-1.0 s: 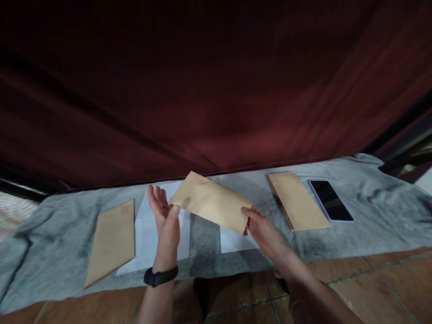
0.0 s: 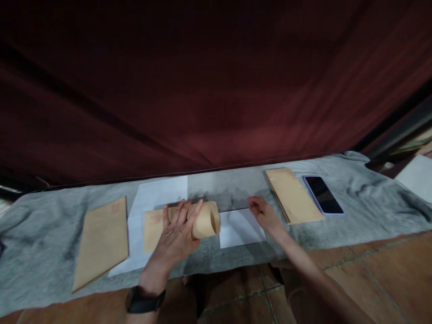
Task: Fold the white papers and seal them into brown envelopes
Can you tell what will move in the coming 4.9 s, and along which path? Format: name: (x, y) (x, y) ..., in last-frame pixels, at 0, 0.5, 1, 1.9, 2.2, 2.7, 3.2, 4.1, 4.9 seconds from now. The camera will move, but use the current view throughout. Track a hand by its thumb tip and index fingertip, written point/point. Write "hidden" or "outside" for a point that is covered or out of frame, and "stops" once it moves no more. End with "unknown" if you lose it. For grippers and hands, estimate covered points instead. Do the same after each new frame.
brown envelope: (182, 225) (173, 230) (170, 233) stops
folded white paper: (242, 227) (243, 227) (245, 228) (266, 215) (261, 206) (265, 203) (270, 211) (260, 211) (249, 216)
left hand: (197, 234)/(201, 204) (189, 239)/(190, 204) (224, 236)/(223, 207) (234, 213)/(224, 203) (230, 209)/(221, 200) (239, 217)/(234, 214) (241, 214)/(244, 217) (233, 209)/(227, 211) (194, 247)/(188, 207)
right hand: (249, 207)/(246, 203) (254, 217)/(253, 205) (254, 219)/(252, 209) (268, 205)/(268, 205) (267, 213)/(262, 209) (274, 198)/(265, 197) (267, 206)/(265, 209) (261, 211)/(256, 211) (261, 210)/(258, 212)

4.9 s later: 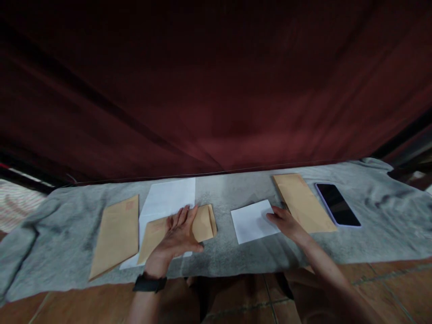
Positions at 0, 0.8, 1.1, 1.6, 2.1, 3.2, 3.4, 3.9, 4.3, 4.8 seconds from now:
brown envelope: (178, 233) (194, 231) (198, 230) (203, 228) (203, 225) (211, 227) (214, 227) (222, 227) (229, 225) (231, 222)
left hand: (199, 248)/(195, 208) (209, 242)/(207, 203) (213, 242)/(213, 203) (217, 242)/(214, 202) (214, 234)/(215, 201) (224, 243)/(227, 205) (228, 244)/(231, 205) (235, 245)/(240, 205) (240, 243)/(244, 205) (241, 240)/(245, 204)
right hand: (267, 216)/(264, 218) (268, 216)/(266, 219) (271, 211)/(268, 213) (269, 209)/(264, 209) (269, 215)/(264, 218) (265, 220)/(262, 217) (260, 221)/(261, 222) (254, 225)/(254, 227) (255, 224)/(251, 225) (257, 223)/(255, 219)

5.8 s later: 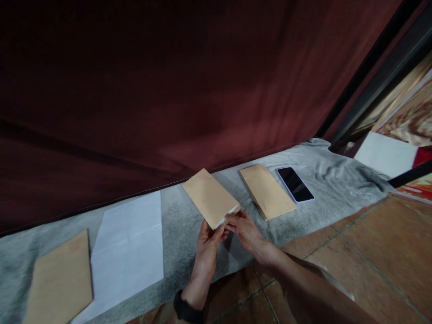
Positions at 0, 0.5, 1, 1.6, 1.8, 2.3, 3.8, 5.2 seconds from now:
brown envelope: (211, 197) (212, 205) (208, 212) (209, 212) (209, 213) (212, 221) (216, 224) (212, 228)
left hand: (226, 226)/(219, 217) (220, 234)/(214, 225) (212, 242)/(207, 229) (211, 241)/(206, 230) (209, 236)/(206, 232) (217, 249)/(213, 249) (211, 222)/(206, 208) (196, 217)/(195, 213)
right hand: (225, 217)/(225, 211) (224, 225)/(224, 227) (225, 230)/(226, 227) (226, 235)/(227, 227) (226, 235)/(227, 228) (224, 228)/(219, 212) (215, 214)/(213, 202) (220, 206)/(216, 206)

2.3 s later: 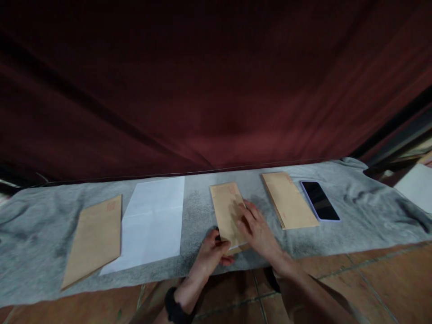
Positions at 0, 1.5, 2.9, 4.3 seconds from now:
left hand: (234, 241)/(228, 240) (228, 215)/(225, 201) (219, 207)/(216, 203) (228, 236)/(221, 211)
right hand: (242, 224)/(239, 207) (233, 209)/(233, 197) (240, 202)/(235, 202) (248, 207)/(246, 197)

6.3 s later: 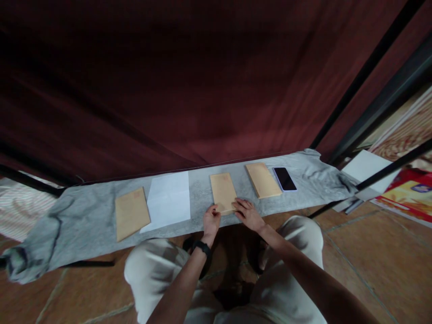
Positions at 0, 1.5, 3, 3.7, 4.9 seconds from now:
left hand: (219, 214)/(219, 207) (221, 212)/(225, 206) (228, 225)/(227, 212) (225, 226)/(223, 213) (223, 208)/(222, 204)
right hand: (236, 213)/(232, 205) (239, 207)/(235, 206) (235, 222)/(233, 210) (232, 221)/(229, 210) (236, 221)/(233, 209)

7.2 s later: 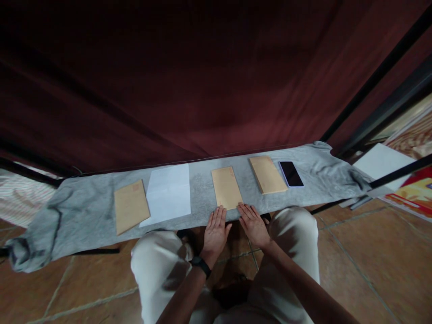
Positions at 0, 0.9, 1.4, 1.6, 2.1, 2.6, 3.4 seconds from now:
brown envelope: (227, 188) (226, 185) (210, 174) (215, 184) (223, 188) stops
left hand: (228, 225)/(226, 210) (227, 209)/(228, 202) (210, 188)/(207, 193) (222, 199)/(218, 201) (220, 205)/(216, 209) (221, 203)/(216, 207) (225, 226)/(230, 209)
right hand: (241, 220)/(236, 207) (240, 198)/(238, 198) (237, 193)/(235, 197) (232, 196)/(230, 200) (235, 202)/(236, 202) (243, 203)/(240, 199) (235, 215)/(227, 208)

